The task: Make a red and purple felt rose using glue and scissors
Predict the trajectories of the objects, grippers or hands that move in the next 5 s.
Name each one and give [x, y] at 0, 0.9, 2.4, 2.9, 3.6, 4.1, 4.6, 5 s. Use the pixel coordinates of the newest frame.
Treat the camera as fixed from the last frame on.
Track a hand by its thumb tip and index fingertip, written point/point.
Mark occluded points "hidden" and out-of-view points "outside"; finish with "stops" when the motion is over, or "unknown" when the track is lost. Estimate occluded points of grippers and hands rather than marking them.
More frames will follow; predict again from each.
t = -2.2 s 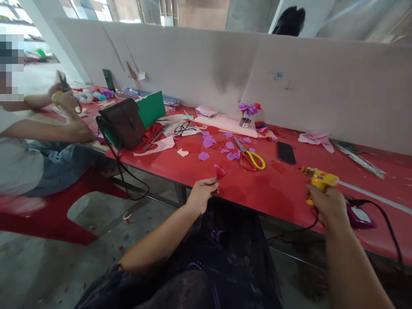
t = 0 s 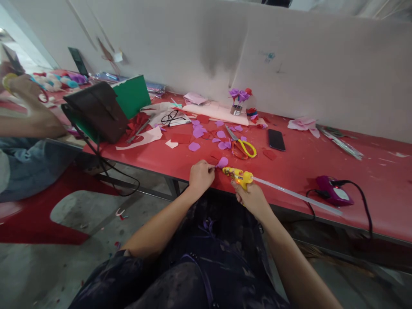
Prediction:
yellow hot glue gun: [241, 177] [243, 178] [302, 169] [302, 169] [302, 169] [302, 169] [302, 169] [285, 168]
red and purple felt rose: [222, 164] [222, 164] [241, 159] [246, 161] [245, 160] [248, 160] [231, 153] [221, 157]
left hand: [212, 168]/[216, 168] [212, 168]/[216, 167] [235, 168]/[236, 163] [239, 174]/[242, 167] [241, 175]/[244, 173] [243, 177]/[245, 172] [229, 168]/[226, 163] [213, 163]/[217, 160]
right hand: [232, 181]/[239, 198] [233, 180]/[239, 199] [241, 170]/[241, 167] [243, 172]/[244, 169] [241, 171]/[243, 168] [242, 173]/[244, 169] [275, 173]/[274, 165] [282, 178]/[283, 173]

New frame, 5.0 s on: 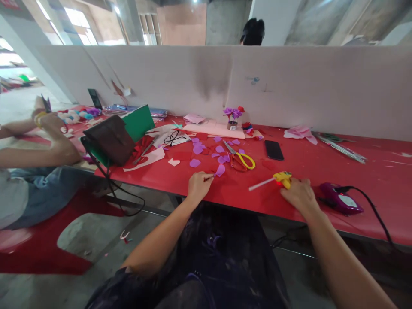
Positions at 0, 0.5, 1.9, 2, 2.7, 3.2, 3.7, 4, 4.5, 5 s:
yellow hot glue gun: [283, 179] [248, 190] [237, 185] [237, 185] [240, 186] [241, 186] [240, 185] [241, 184] [274, 179] [286, 178]
red and purple felt rose: [220, 172] [222, 177] [222, 175] [222, 175] [222, 175] [222, 175] [221, 175] [222, 175] [222, 175] [220, 161]
right hand: [284, 188]/[284, 183] [244, 191]/[244, 202] [230, 185]/[233, 199] [230, 186]/[234, 200] [231, 187]/[238, 200] [231, 186]/[238, 200] [231, 185]/[237, 198] [232, 184]/[236, 197] [262, 177]/[260, 190] [286, 181]/[287, 181]

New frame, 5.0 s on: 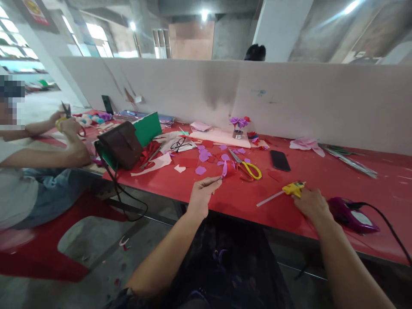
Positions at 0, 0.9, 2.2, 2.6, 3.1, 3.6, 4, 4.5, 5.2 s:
red and purple felt rose: [228, 170] [252, 182] [247, 188] [245, 218] [248, 229] [249, 223] [250, 226] stops
left hand: [222, 181]/[222, 178] [246, 198]/[246, 191] [243, 204]/[240, 200] [246, 224]/[240, 216] [250, 229]/[245, 228] [248, 226]/[249, 222] [247, 228]/[248, 232] [248, 230]/[251, 228] [250, 232]/[251, 232]
right hand: [294, 193]/[295, 193] [249, 193]/[251, 188] [247, 204]/[252, 197] [245, 224]/[245, 217] [247, 234]/[247, 225] [251, 231]/[253, 221] [247, 230]/[247, 224] [243, 231]/[247, 222] [242, 230]/[245, 226]

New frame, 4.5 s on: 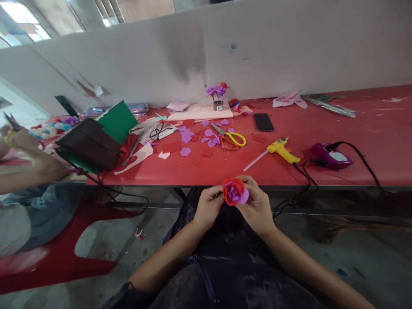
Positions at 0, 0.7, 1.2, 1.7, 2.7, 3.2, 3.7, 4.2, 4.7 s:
red and purple felt rose: [235, 191] [234, 191] [237, 187] [238, 186] [232, 193] [231, 186] [204, 175] [206, 170] [202, 167]
left hand: [233, 194]/[236, 191] [234, 195]/[236, 194] [234, 196]/[235, 199] [233, 194]/[236, 198] [229, 195]/[232, 194] [229, 192]/[231, 192] [206, 181]/[209, 185] [206, 176]/[205, 171] [202, 172]/[204, 176]
right hand: [228, 196]/[229, 187] [227, 195]/[228, 191] [227, 195]/[229, 191] [225, 195]/[225, 189] [221, 194]/[221, 191] [220, 195]/[223, 188] [227, 147]/[226, 150] [218, 147]/[219, 142] [218, 140]/[221, 141]

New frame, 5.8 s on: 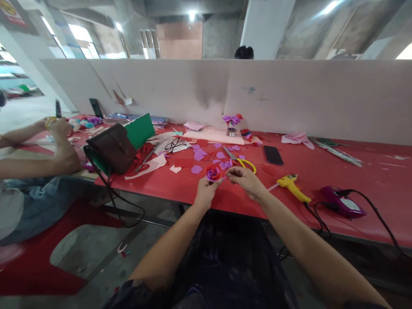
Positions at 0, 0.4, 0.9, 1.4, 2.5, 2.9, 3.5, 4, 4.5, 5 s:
red and purple felt rose: [214, 173] [212, 181] [209, 184] [207, 187] [204, 188] [230, 208] [229, 210] [232, 214] [232, 213] [227, 214]
left hand: [226, 179]/[222, 180] [222, 183]/[218, 183] [219, 185]/[217, 186] [219, 186]/[215, 184] [214, 190]/[220, 194] [236, 212]/[241, 220] [235, 215]/[239, 223] [239, 219]/[243, 228] [238, 218]/[243, 226] [232, 217]/[235, 224]
right hand: [224, 175]/[226, 176] [240, 167]/[236, 164] [219, 183]/[218, 185] [242, 162]/[238, 166] unknown

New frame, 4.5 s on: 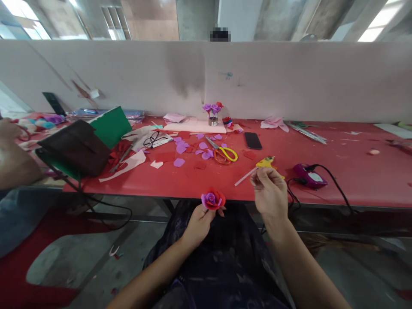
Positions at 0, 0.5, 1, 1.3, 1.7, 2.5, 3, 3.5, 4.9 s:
yellow hot glue gun: [265, 164] [265, 164] [265, 164] [265, 164] [265, 164] [266, 166] [282, 153] [259, 194] [255, 194]
red and purple felt rose: [213, 200] [208, 201] [198, 192] [201, 198] [205, 201] [207, 200] [212, 195] [217, 196] [218, 196]
left hand: [218, 204]/[224, 211] [213, 204]/[217, 210] [203, 201]/[204, 201] [203, 202]/[203, 201] [207, 206]/[207, 206] [209, 205]/[208, 204] [209, 202]/[208, 202] [211, 204]/[211, 203] [212, 204]/[211, 204]
right hand: [259, 168]/[261, 176] [259, 166]/[257, 175] [217, 176]/[214, 179] [219, 179]/[213, 179] [224, 172]/[216, 171] [267, 175]/[269, 167] [275, 162]/[278, 164] [258, 208]/[259, 207] [253, 206]/[256, 207]

